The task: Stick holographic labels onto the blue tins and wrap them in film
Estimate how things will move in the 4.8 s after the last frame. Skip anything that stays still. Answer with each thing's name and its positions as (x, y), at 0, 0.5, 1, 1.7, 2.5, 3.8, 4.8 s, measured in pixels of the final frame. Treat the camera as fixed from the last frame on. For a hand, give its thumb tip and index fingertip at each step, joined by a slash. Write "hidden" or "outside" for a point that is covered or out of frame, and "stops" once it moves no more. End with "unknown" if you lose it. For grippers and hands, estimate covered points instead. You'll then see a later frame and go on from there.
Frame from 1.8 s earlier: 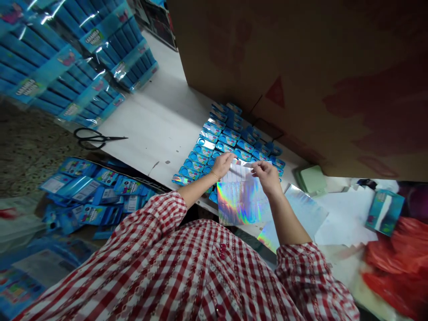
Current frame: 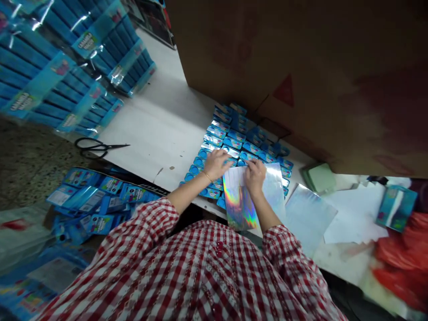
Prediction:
holographic label strip: hidden hidden (248, 165) (202, 153) (207, 155) hidden hidden
holographic label strip: hidden hidden hidden hidden hidden (248, 177) (200, 161)
left hand: (229, 160)/(230, 157) (246, 168)/(243, 169) (239, 160)/(240, 159) (196, 150)/(195, 144) (196, 149)/(201, 146) (241, 175)/(237, 170) (194, 159)/(193, 153)
right hand: (247, 164)/(241, 159) (255, 173)/(252, 170) (256, 164)/(255, 167) (211, 154)/(210, 157) (220, 162)/(217, 156) (258, 176)/(256, 177) (209, 163)/(207, 165)

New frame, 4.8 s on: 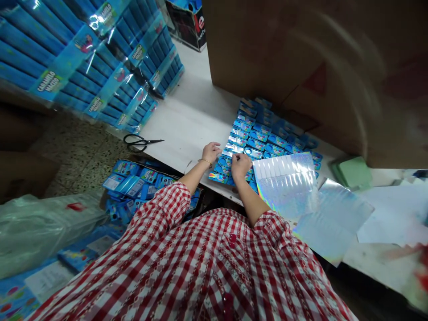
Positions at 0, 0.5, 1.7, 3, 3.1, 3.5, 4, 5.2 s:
holographic label strip: hidden hidden hidden (313, 175) (303, 176) (258, 173) (222, 161) hidden
left hand: (221, 152)/(220, 146) (215, 156)/(221, 152) (280, 173)/(279, 161) (283, 170)/(281, 159) (283, 166)/(282, 159) (254, 174)/(251, 167) (217, 159)/(215, 151) (283, 168)/(282, 155)
right hand: (236, 155)/(234, 157) (236, 163)/(231, 155) (293, 161)/(289, 155) (313, 177)/(313, 178) (313, 175)/(314, 176) (268, 173)/(270, 169) (229, 161)/(230, 158) (303, 161)/(298, 153)

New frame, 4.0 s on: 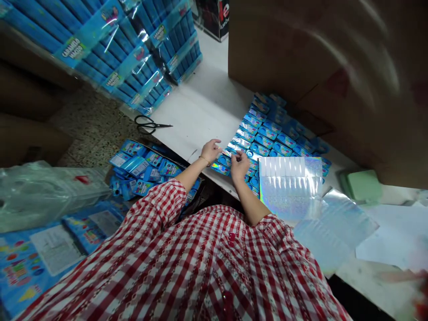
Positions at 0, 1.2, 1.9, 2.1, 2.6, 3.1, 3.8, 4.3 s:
holographic label strip: hidden hidden hidden hidden (330, 179) (261, 171) (222, 161) (220, 167)
left hand: (222, 150)/(221, 143) (289, 169)/(289, 156) (290, 167)/(289, 156) (289, 167)/(289, 156) (293, 164)/(292, 157) (252, 169)/(252, 162) (217, 157)/(217, 150) (216, 156)/(217, 153)
right hand: (234, 154)/(235, 152) (310, 165)/(306, 156) (303, 162)/(300, 155) (304, 162)/(299, 158) (337, 179)/(332, 179) (268, 171)/(267, 174) (230, 161)/(228, 164) (232, 172)/(226, 165)

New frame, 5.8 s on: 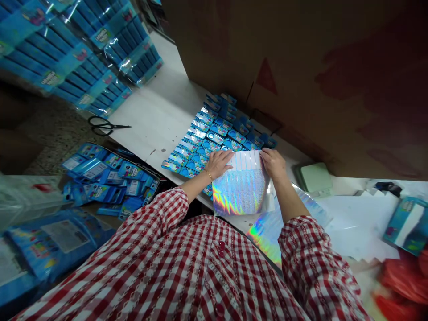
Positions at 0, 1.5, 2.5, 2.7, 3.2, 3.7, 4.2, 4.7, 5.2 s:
holographic label strip: hidden (249, 171) (220, 171) (226, 173) (214, 166) (208, 166) (212, 165) (215, 164) (222, 171)
small blue tin: (171, 166) (171, 166) (171, 166) (159, 159) (157, 158) (141, 141) stops
small blue tin: hidden hidden hidden hidden hidden (157, 120) (148, 114) stops
left hand: (232, 167)/(234, 153) (190, 158)/(192, 148) (187, 157)/(191, 149) (185, 156)/(189, 149) (185, 158)/(192, 151) (169, 133)/(174, 127) (194, 132)/(201, 124) (201, 124)/(206, 114) (199, 115)/(204, 108)
right hand: (262, 155)/(259, 153) (260, 174)/(261, 173) (231, 174)/(232, 175) (236, 177)/(236, 178) (226, 168)/(227, 169) (218, 168)/(220, 169) (223, 173)/(224, 174) (226, 173)/(226, 174) (230, 179)/(231, 180)

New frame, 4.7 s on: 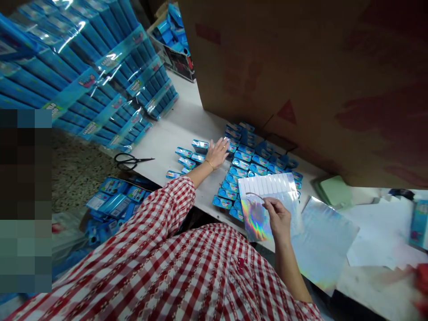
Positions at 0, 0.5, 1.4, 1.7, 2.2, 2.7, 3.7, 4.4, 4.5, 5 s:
holographic label strip: (255, 195) (260, 201) (266, 196) (260, 196) (228, 199) (215, 201) (220, 202) stops
small blue tin: (200, 144) (198, 144) (190, 140) stops
left hand: (228, 154)/(230, 144) (223, 145)/(226, 138) (231, 129)/(235, 125) (229, 136)/(230, 129) (221, 197)/(222, 190) (211, 200)/(209, 192) unknown
right hand: (266, 203)/(264, 203) (271, 207)/(268, 207) (276, 206)/(274, 206) (270, 203)/(268, 204) (236, 202)/(236, 204) (224, 202)/(224, 204) (276, 199)/(272, 190) (289, 178)/(284, 176) (290, 181)/(285, 179) (296, 182)/(292, 179)

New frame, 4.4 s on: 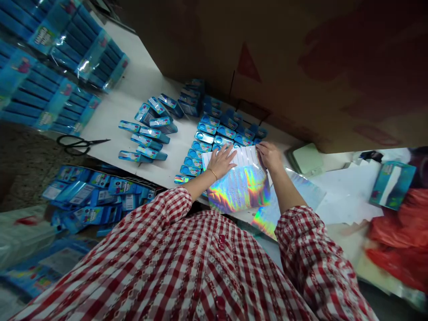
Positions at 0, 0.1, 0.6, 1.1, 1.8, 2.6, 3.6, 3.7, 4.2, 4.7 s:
holographic label sheet: (237, 178) (238, 178) (237, 179) (235, 179) (230, 181) (230, 181) (230, 181) (230, 180) (242, 189) (238, 194)
holographic label strip: hidden hidden hidden hidden (213, 174) (185, 170) hidden hidden hidden hidden
left hand: (235, 166)/(237, 153) (235, 166)/(237, 153) (236, 165)/(238, 153) (236, 164)/(238, 153) (210, 173)/(210, 164) (178, 168)/(174, 163) (188, 163)/(189, 159) (199, 168)/(200, 162) (214, 173)/(207, 151) (208, 162)/(210, 150)
right hand: (258, 149)/(254, 148) (258, 152)/(255, 150) (263, 152)/(260, 150) (262, 152)/(260, 152) (219, 181)/(222, 181) (192, 171)/(193, 173) (232, 169)/(233, 160) (253, 165)/(258, 157) (276, 171)/(279, 168) (280, 182)/(290, 167)

